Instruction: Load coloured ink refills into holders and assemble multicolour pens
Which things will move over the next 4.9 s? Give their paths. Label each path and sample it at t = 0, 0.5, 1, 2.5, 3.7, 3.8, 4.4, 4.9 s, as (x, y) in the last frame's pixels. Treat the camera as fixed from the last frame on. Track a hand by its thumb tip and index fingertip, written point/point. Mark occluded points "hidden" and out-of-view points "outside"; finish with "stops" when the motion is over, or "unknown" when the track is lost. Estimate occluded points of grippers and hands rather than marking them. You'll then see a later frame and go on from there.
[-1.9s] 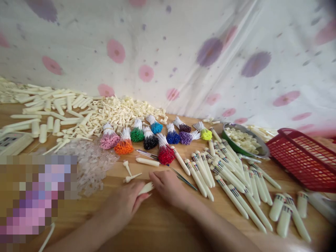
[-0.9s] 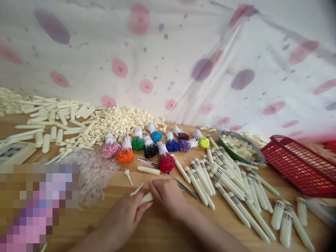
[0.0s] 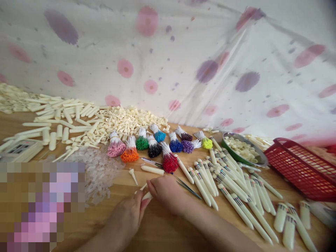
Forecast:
cream slotted pen barrel: (146, 197) (140, 192) (116, 171) (112, 158) (138, 184) (138, 183) (136, 183) (140, 189)
left hand: (146, 197)/(145, 198) (140, 192)/(144, 188) (118, 168)/(118, 185) (116, 156)/(120, 158) (138, 187)/(143, 178) (138, 187)/(143, 178) (137, 187)/(143, 179) (143, 192)/(145, 196)
right hand: (149, 182)/(153, 191) (140, 178)/(145, 184) (125, 142)/(132, 146) unknown

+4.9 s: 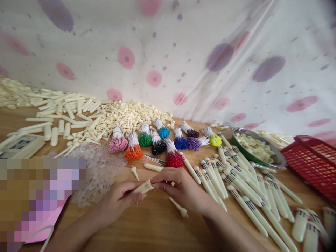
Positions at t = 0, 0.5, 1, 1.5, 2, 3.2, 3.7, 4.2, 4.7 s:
cream slotted pen barrel: (142, 189) (143, 191) (141, 191) (141, 192) (143, 193) (147, 201) (144, 196) (141, 190) (129, 186)
pink-tipped ink refill: (152, 183) (150, 185) (152, 187) (152, 188) (154, 187) (156, 196) (153, 190) (152, 184) hidden
left hand: (144, 192)/(148, 197) (143, 194)/(142, 206) (146, 196)/(152, 190) (146, 197)/(151, 186) (148, 198)/(150, 202) (153, 206)/(153, 213) (150, 201)/(152, 204) (146, 193)/(148, 182) (136, 182)/(135, 179)
right hand: (156, 183)/(149, 187) (159, 185)/(148, 188) (155, 189)/(153, 195) (154, 192)/(159, 198) (155, 188)/(151, 192) (158, 203)/(160, 205) (155, 197)/(151, 197) (155, 192)/(151, 189) (133, 158)/(140, 151)

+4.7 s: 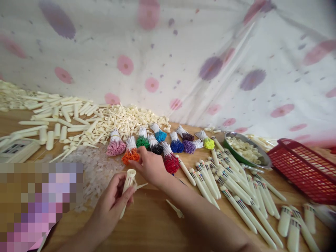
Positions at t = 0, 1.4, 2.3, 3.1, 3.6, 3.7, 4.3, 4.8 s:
cream slotted pen barrel: (128, 189) (133, 181) (140, 184) (140, 187) stops
orange-tipped ink refill: hidden (156, 166) (158, 168) (160, 170) (159, 171) (159, 171) (158, 172) (157, 173)
bundle of orange refills: (131, 153) (137, 158) stops
left hand: (135, 184)/(133, 182) (138, 173)/(139, 172) (144, 188)/(148, 175) (145, 191)/(149, 178) stops
right hand: (132, 161)/(137, 154) (170, 162)/(168, 164) (168, 156)/(167, 162) (169, 156)/(169, 163) (168, 161)/(167, 167) (168, 161)/(168, 166) (167, 161)/(167, 167) (165, 162)/(165, 168)

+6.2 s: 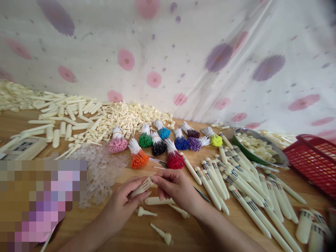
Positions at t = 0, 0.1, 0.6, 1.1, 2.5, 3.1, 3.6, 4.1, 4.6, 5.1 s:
cream slotted pen barrel: (142, 188) (142, 188) (143, 188) (145, 192) (143, 193) (146, 204) (148, 207) (149, 197) (149, 199) (147, 200)
teal tweezers: (201, 194) (201, 194) hidden hidden (186, 182) (169, 195) (168, 199) (169, 197) (167, 199) (168, 199)
orange-tipped ink refill: (150, 181) (150, 181) (152, 181) (154, 185) (149, 192) (152, 201) (154, 204) (155, 196) (154, 198) (153, 200)
left hand: (148, 192)/(154, 181) (148, 192)/(154, 181) (149, 194)/(155, 180) (149, 197)/(156, 184) (143, 200)/(150, 188) (147, 208)/(154, 215) (148, 211)/(159, 212) (148, 203)/(156, 189) (149, 205)/(156, 191) (149, 204)/(156, 192)
right hand: (152, 178)/(150, 188) (152, 178)/(151, 189) (156, 183)/(148, 190) (155, 188)/(152, 200) (191, 183)/(192, 185) (174, 198)/(170, 191) (174, 200)/(168, 196) (174, 196)/(171, 196) (179, 202)/(172, 195) (179, 203)/(172, 194)

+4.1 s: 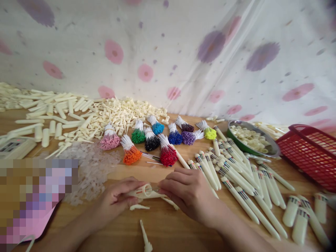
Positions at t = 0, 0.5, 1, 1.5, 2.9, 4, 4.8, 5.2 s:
cream slotted pen barrel: (140, 192) (140, 193) (137, 194) (138, 196) (130, 184) (115, 173) (134, 158) (135, 159)
teal tweezers: (157, 191) (153, 193) (155, 193) (154, 194) (177, 175) (166, 177) stops
orange-tipped ink refill: (145, 190) (145, 193) (143, 194) (143, 196) (134, 182) hidden hidden hidden
left hand: (138, 198)/(147, 183) (139, 200)/(147, 186) (138, 199)/(146, 187) (139, 202)/(147, 188) (135, 189)/(134, 181) (121, 169)/(120, 164) (138, 148)/(138, 148) (141, 149)/(140, 147)
right hand: (162, 189)/(160, 190) (166, 196)/(159, 189) (166, 196)/(160, 188) (168, 198)/(159, 190) (168, 174)/(168, 172) (139, 139)/(142, 134) (142, 138)/(148, 147) (140, 145)/(147, 149)

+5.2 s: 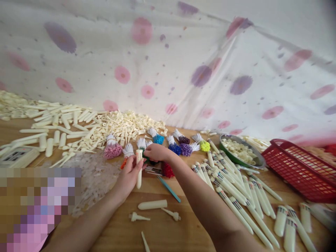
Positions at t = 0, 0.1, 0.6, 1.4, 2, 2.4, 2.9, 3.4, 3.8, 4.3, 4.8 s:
cream slotted pen barrel: (139, 169) (139, 168) (143, 185) (143, 190) (147, 192) (144, 188) (144, 185) (141, 180) stops
teal tweezers: (169, 189) (169, 189) (169, 189) (169, 189) (169, 189) (169, 189) (169, 189) (178, 172) (171, 170) (171, 178) (171, 179)
orange-tipped ink refill: hidden hidden (147, 187) (147, 195) (148, 191) (148, 188) (149, 185) (146, 175) (146, 174) (147, 176) (148, 177)
green-tipped ink refill: (145, 155) (146, 160) (174, 187) (166, 197) (162, 194) (155, 188) (151, 187) (148, 174) (148, 173) (150, 176) (151, 176)
left hand: (145, 159)/(143, 158) (145, 159)/(143, 158) (139, 185)/(146, 181) (136, 189)/(145, 186) (143, 191)/(150, 188) (144, 191)/(148, 185) (144, 191)/(147, 181) (142, 185)/(143, 176) stops
right hand: (142, 156)/(149, 159) (149, 162)/(156, 164) (192, 190)/(200, 189) (182, 203)/(186, 206) (166, 197)/(174, 203) (158, 187)/(163, 197) (170, 188)/(173, 182) (175, 173)/(172, 164) (170, 174)/(171, 175) (164, 180)/(167, 183) (163, 180)/(166, 184)

